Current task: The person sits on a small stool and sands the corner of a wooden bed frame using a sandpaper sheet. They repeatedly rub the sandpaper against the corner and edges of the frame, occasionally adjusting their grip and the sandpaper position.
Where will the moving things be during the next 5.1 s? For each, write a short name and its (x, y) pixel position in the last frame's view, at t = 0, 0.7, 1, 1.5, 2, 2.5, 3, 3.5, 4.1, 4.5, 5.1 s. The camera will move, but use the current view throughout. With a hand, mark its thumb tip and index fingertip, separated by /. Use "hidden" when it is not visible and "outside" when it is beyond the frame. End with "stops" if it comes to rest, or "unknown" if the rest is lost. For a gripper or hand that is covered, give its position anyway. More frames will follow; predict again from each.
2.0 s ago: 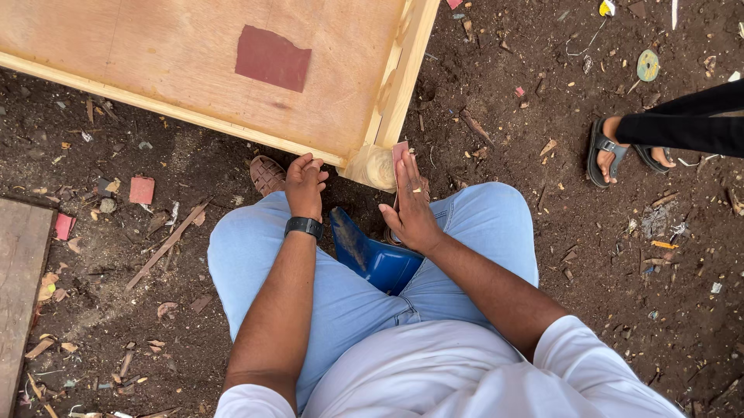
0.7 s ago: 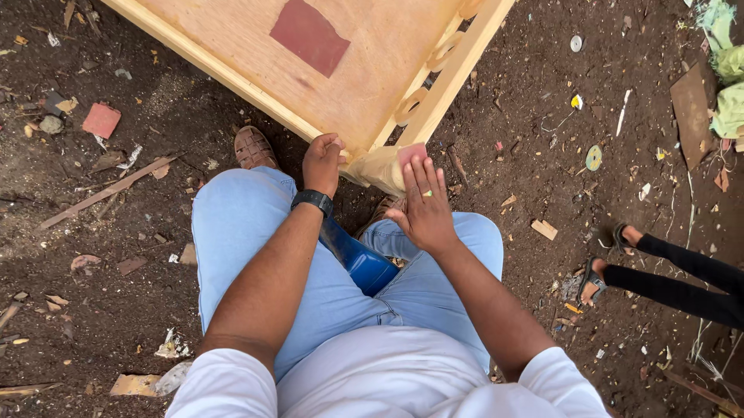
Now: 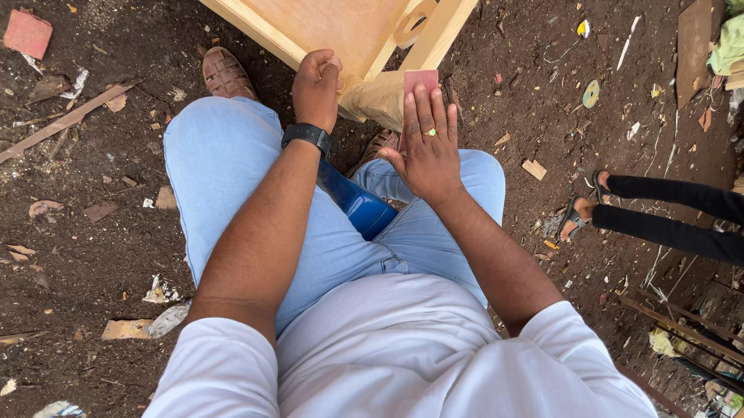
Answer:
small reddish sandpaper sheet: (421, 87) (405, 97) (390, 92) (368, 97) (396, 93) (380, 100) (381, 98) (383, 96) (381, 108) (379, 88) (384, 84)
left hand: (335, 61)/(333, 53) (358, 115)/(354, 127) (386, 354)/(369, 326) (376, 250)/(367, 245) (324, 92)/(318, 106) (277, 74)/(288, 84) (282, 76)/(292, 83) (293, 69)/(302, 74) stops
right hand: (378, 149)/(412, 93) (378, 152)/(393, 105) (370, 138)/(380, 90) (362, 145)/(360, 96) (376, 148)/(387, 100) (372, 115)/(394, 87) (367, 125)/(380, 104) (378, 110)/(392, 77) (381, 130)/(380, 89) (372, 104)/(392, 71) (371, 93)/(394, 79)

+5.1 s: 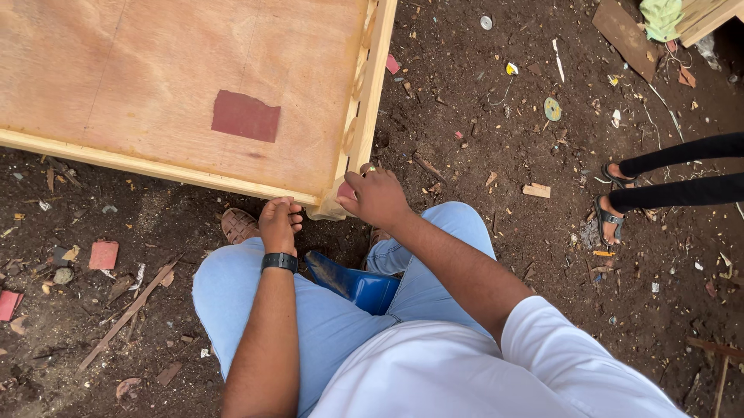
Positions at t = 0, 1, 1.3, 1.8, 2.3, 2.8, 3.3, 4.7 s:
small reddish sandpaper sheet: (346, 192) (353, 206) (357, 195) (377, 202) (378, 190) (370, 182) (364, 179) (340, 185)
left hand: (285, 200)/(291, 200) (291, 203)/(296, 203) (290, 202)/(296, 203) (292, 202)/(298, 202) (289, 204)/(295, 205) (284, 203)/(290, 204) (282, 204)/(287, 205) (275, 212)/(279, 215)
right hand: (339, 202)/(353, 185) (348, 229)/(365, 186) (346, 207)/(362, 170) (364, 221)/(375, 178) (370, 211)/(378, 175) (368, 201)/(370, 169) (368, 198)/(363, 169) (339, 203)/(339, 175)

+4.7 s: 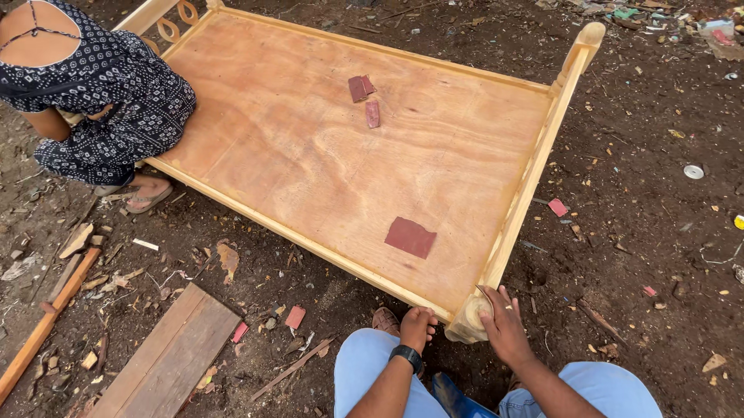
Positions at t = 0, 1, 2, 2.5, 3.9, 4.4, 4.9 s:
small reddish sandpaper sheet: (485, 297) (475, 284) (469, 288) (460, 281) (452, 288) (453, 284) (452, 291)
left hand: (428, 308)/(431, 312) (512, 320)/(496, 287) (472, 287)/(473, 275) (463, 291)/(456, 273) (452, 292)/(448, 284) (454, 284)/(451, 279) (456, 297)/(446, 283)
right hand: (481, 313)/(486, 288) (502, 316)/(501, 294) (480, 322)/(482, 311) (477, 321)/(479, 314) (475, 322)/(472, 320) stops

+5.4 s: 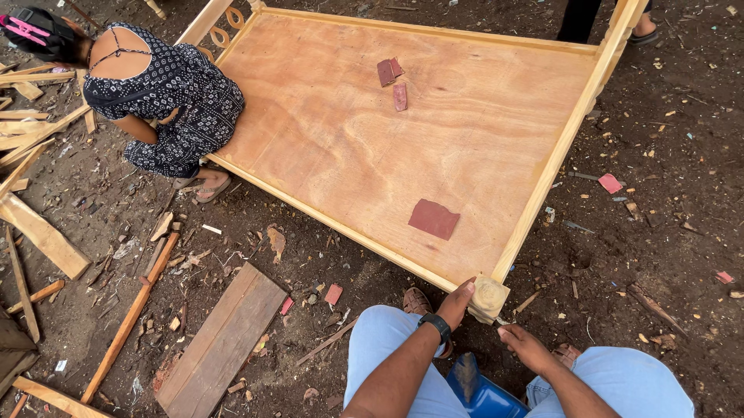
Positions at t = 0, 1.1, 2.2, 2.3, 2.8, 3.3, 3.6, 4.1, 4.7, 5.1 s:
small reddish sandpaper sheet: (475, 283) (461, 293) (457, 294) (462, 290) (463, 287) (466, 291) (479, 297) (473, 302) (497, 286) (484, 280)
left hand: (472, 283)/(476, 278) (458, 295)/(466, 288) (451, 287)/(464, 288) (458, 282)/(473, 283) (460, 279)/(473, 280) (462, 293)/(469, 286) (472, 307)/(476, 296) (479, 334)/(471, 295) (517, 322)/(501, 285) (499, 331)/(490, 287)
right hand: (496, 326)/(500, 325) (491, 326)/(491, 325) (485, 327)/(483, 332) (485, 325)/(482, 333) (492, 323)/(491, 326) (494, 325)/(493, 325) (494, 359)/(493, 358) (496, 350)/(499, 348) (494, 356)/(497, 355) (503, 343)/(506, 338)

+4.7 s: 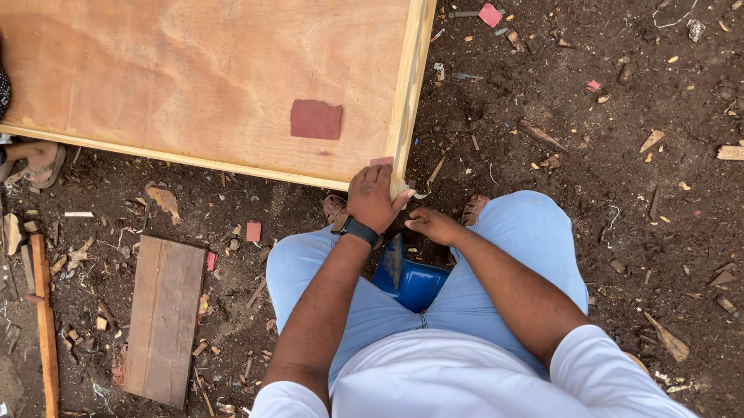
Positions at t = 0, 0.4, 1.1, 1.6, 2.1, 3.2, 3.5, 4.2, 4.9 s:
small reddish sandpaper sheet: (381, 167) (365, 168) (379, 180) (391, 182) (389, 182) (374, 172) (387, 176) (375, 172) (371, 190)
left hand: (410, 195)/(386, 164) (395, 211)/(372, 173) (379, 212)/(366, 184) (366, 223)/(351, 205) (374, 210)/(372, 204) (368, 205)/(371, 201) (368, 205)/(371, 200) (368, 206)/(373, 201) (375, 203)/(379, 201)
right hand: (407, 226)/(411, 222) (410, 213)/(413, 205) (373, 213)/(378, 179) (383, 219)/(385, 178) (378, 214)/(394, 173) (371, 197)/(375, 163) (381, 221)/(389, 174) (368, 206)/(374, 167) (370, 238)/(363, 192)

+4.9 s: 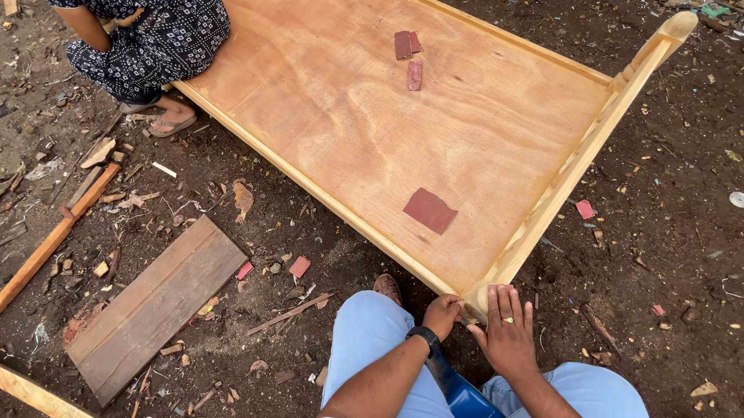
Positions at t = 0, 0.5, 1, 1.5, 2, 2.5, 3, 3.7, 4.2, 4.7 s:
small reddish sandpaper sheet: (499, 289) (496, 271) (502, 280) (500, 287) (502, 283) (503, 278) (514, 286) (524, 297) (507, 276) (507, 290)
left hand: (463, 302)/(465, 302) (468, 311)/(461, 303) (473, 316)/(468, 311) (477, 336)/(474, 333) (483, 341)/(473, 336) (493, 345)/(474, 351) (496, 353)/(488, 350) (498, 353)/(483, 354) (497, 351)/(478, 354) (480, 344)/(485, 342)
right hand: (470, 328)/(493, 286) (469, 300)/(488, 268) (470, 316)/(493, 276) (471, 321)/(490, 285) (459, 299)/(485, 273) (488, 310)/(500, 278) (481, 322)/(510, 288) (485, 328)/(523, 297) (493, 303)/(507, 272) (480, 325)/(502, 289)

